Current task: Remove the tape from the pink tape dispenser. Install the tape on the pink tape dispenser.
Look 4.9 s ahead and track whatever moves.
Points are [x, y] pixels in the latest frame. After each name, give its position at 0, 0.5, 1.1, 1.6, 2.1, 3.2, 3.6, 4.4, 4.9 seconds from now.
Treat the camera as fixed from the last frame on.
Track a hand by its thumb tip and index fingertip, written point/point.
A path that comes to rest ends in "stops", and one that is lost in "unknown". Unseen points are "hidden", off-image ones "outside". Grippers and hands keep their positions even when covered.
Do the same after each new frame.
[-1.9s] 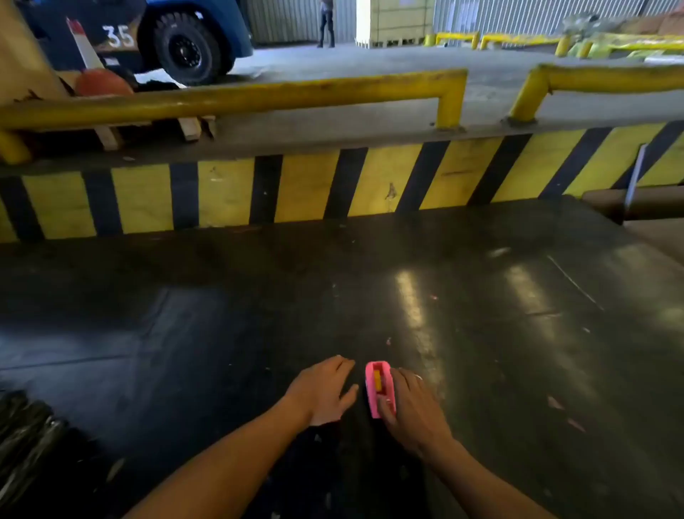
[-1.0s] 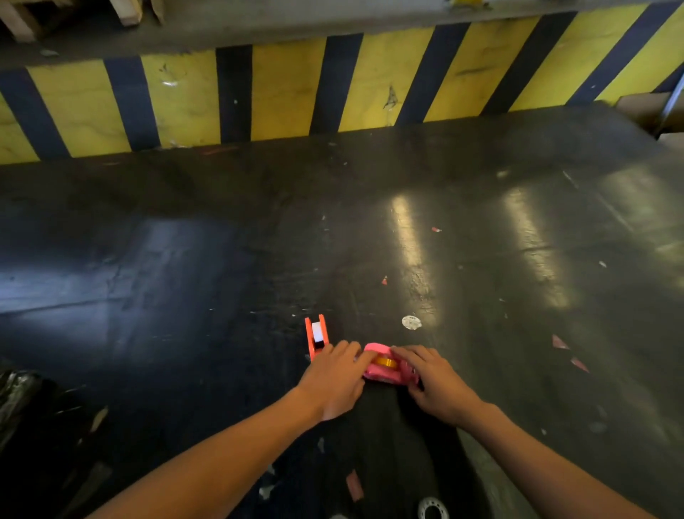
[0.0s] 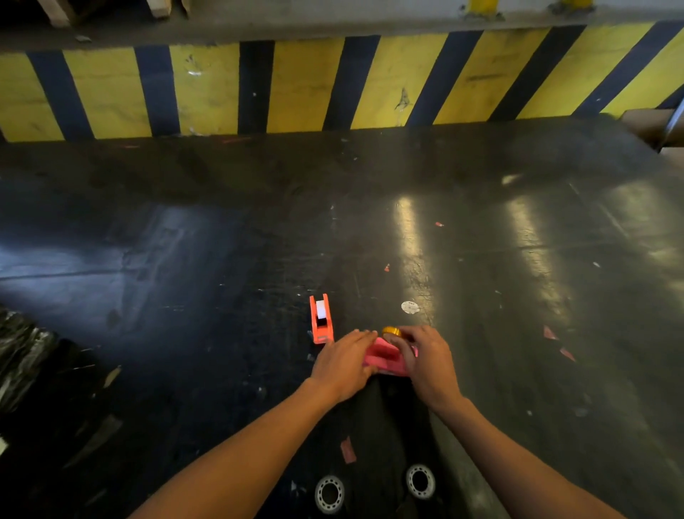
yellow tape roll: [392, 332] [378, 372] [444, 433] [459, 446] stops
small clear tape spindle: hidden [375, 377] [355, 450] [339, 478] [350, 480] [366, 449] [381, 441] [391, 343] hidden
clear tape roll: [420, 482] [420, 482] [420, 482] [418, 480] [394, 470] [370, 441] [382, 434] [392, 343] [383, 350]
left hand: [378, 365]/[378, 324] [382, 389]/[383, 371] [356, 459]/[351, 439] [336, 485]/[332, 465] [345, 486]/[341, 463] [372, 458]/[360, 425] [375, 445]/[369, 424] [377, 362]/[372, 324] [381, 357]/[382, 338]
right hand: [390, 337]/[393, 334] [391, 377]/[382, 381] [440, 445]/[445, 439] [411, 512]/[401, 456] [403, 488]/[387, 457] [381, 447]/[365, 428] [383, 446]/[375, 427] [398, 346]/[393, 340] [385, 354]/[381, 350]

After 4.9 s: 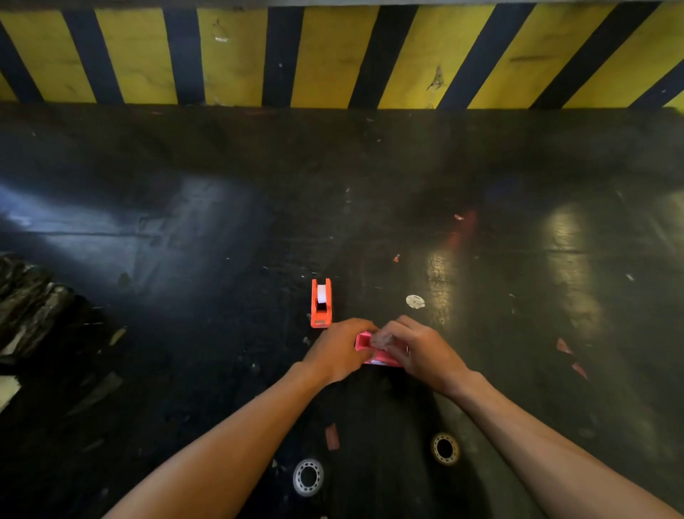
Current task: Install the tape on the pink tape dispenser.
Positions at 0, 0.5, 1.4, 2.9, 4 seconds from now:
pink tape dispenser: [378, 352] [377, 353] [384, 353] [386, 352] [389, 323]
clear tape roll: [379, 342] [378, 342] [381, 344] [384, 344] [388, 317]
left hand: [376, 349]/[380, 329] [376, 354]/[379, 326] [372, 344]/[379, 330] [370, 347]/[376, 329] [324, 373]/[324, 340]
right hand: [380, 347]/[376, 343] [381, 351]/[376, 347] [414, 345]/[402, 341] [410, 353]/[413, 360] [387, 354]/[406, 339]

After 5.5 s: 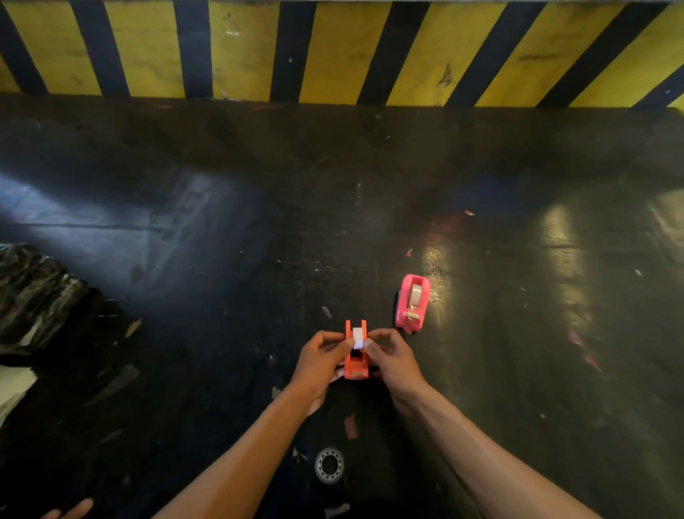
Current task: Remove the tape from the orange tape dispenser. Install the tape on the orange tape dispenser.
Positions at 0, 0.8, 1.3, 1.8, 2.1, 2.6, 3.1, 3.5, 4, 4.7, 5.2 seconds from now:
orange tape dispenser body: [358, 353] [372, 363] [369, 372] [384, 361] [384, 362] [383, 362] [384, 361] [370, 360] [371, 357] [370, 369] [376, 363]
orange dispenser side cover: [348, 347] [317, 363] [313, 377] [313, 377] [313, 377] [313, 377] [313, 377] hidden hidden hidden [313, 369]
clear tape roll: [329, 465] [329, 465] [329, 465] [329, 465] [329, 465] [332, 458] [345, 376] [344, 341] [360, 335] [367, 350] [376, 342]
white tape roll: [358, 338] [369, 346] [362, 356] [350, 372] [345, 396] stops
left hand: [351, 343]/[349, 339] [324, 360]/[317, 345] [353, 352]/[351, 343] [355, 377]/[355, 354] [350, 405]/[357, 373] [331, 465]/[349, 432] [353, 393]/[353, 359] [343, 344]/[334, 336] [361, 344]/[357, 341] [367, 367]/[366, 336] [317, 355]/[303, 324]
right hand: [366, 341]/[366, 338] [376, 349]/[376, 338] [368, 359]/[367, 348] [388, 350]/[387, 341] [390, 351]/[389, 341] [388, 351]/[388, 340] [389, 350]/[389, 338] [374, 349]/[372, 336] [377, 346]/[374, 329] [374, 358]/[367, 339] [380, 351]/[374, 334]

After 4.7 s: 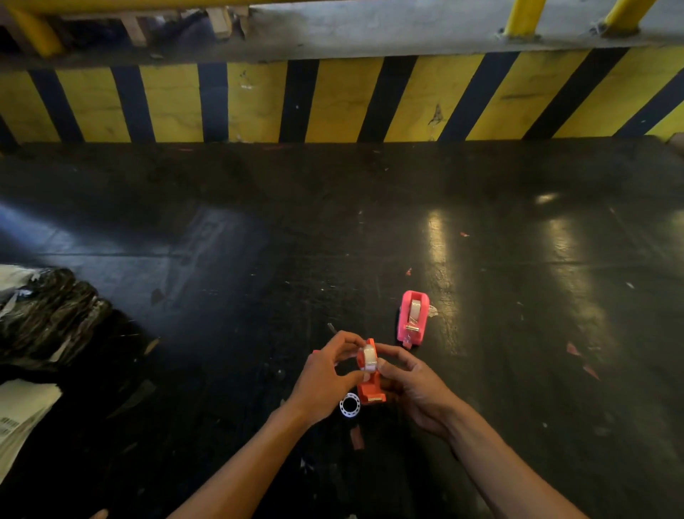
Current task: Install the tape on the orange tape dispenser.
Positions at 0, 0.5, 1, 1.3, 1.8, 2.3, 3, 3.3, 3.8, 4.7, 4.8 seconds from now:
orange tape dispenser body: [372, 376] [378, 370] [375, 366] [375, 365] [376, 366] [376, 368] [368, 358] [358, 353] stops
orange dispenser side cover: hidden [319, 373] [353, 357] [356, 355] [362, 361] [363, 366] [364, 364] [355, 357] stops
clear tape roll: [369, 357] [378, 351] [376, 348] [376, 348] [373, 348] [371, 351] [361, 350] [352, 347] stops
left hand: [368, 373]/[367, 344] [323, 368]/[309, 339] [360, 350]/[355, 326] [363, 348]/[357, 327] [366, 354]/[360, 336] [371, 358]/[358, 342] [358, 365]/[362, 337] [355, 359]/[354, 335] stops
right hand: [375, 364]/[369, 348] [381, 359]/[376, 345] [378, 357]/[375, 342] [379, 353]/[376, 339] [380, 352]/[372, 338] [380, 352]/[372, 343] [378, 363]/[374, 342] [359, 333]/[367, 351] [380, 343]/[382, 351] [389, 352]/[382, 360] [391, 353]/[382, 360]

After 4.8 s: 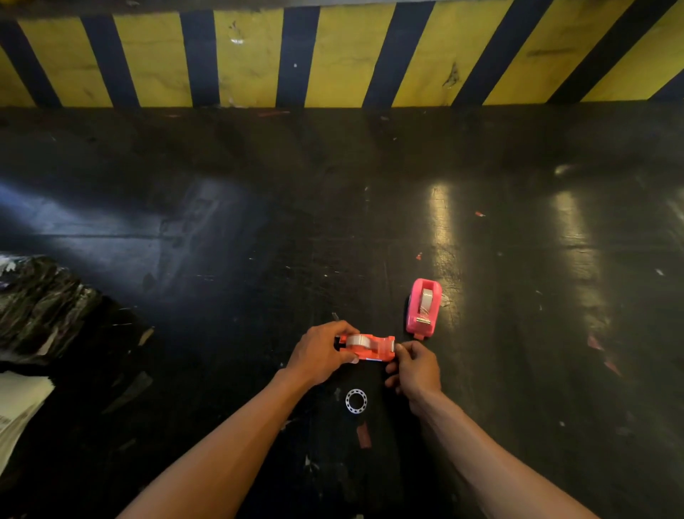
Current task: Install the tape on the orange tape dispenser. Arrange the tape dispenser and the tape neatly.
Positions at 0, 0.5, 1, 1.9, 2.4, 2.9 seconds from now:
orange tape dispenser body: [368, 347] [366, 348] [373, 311] [370, 298] stops
orange dispenser side cover: [364, 354] [363, 356] [366, 317] [363, 296] stops
yellow tape roll: [475, 450] [475, 450] [475, 450] [475, 450] [395, 393] [325, 343]
clear tape roll: [359, 341] [360, 343] [377, 305] [371, 289] stops
white tape roll: [356, 401] [356, 401] [356, 401] [356, 401] [356, 409] [287, 318]
left hand: [358, 358]/[359, 332] [340, 362]/[348, 315] [316, 349]/[306, 317] [316, 350]/[309, 321] [362, 424]/[371, 389] [293, 324]/[292, 304]
right hand: [399, 346]/[390, 354] [398, 367]/[394, 328] [356, 332]/[361, 288] [407, 306]/[409, 274] [452, 441]/[456, 385] [323, 349]/[315, 338]

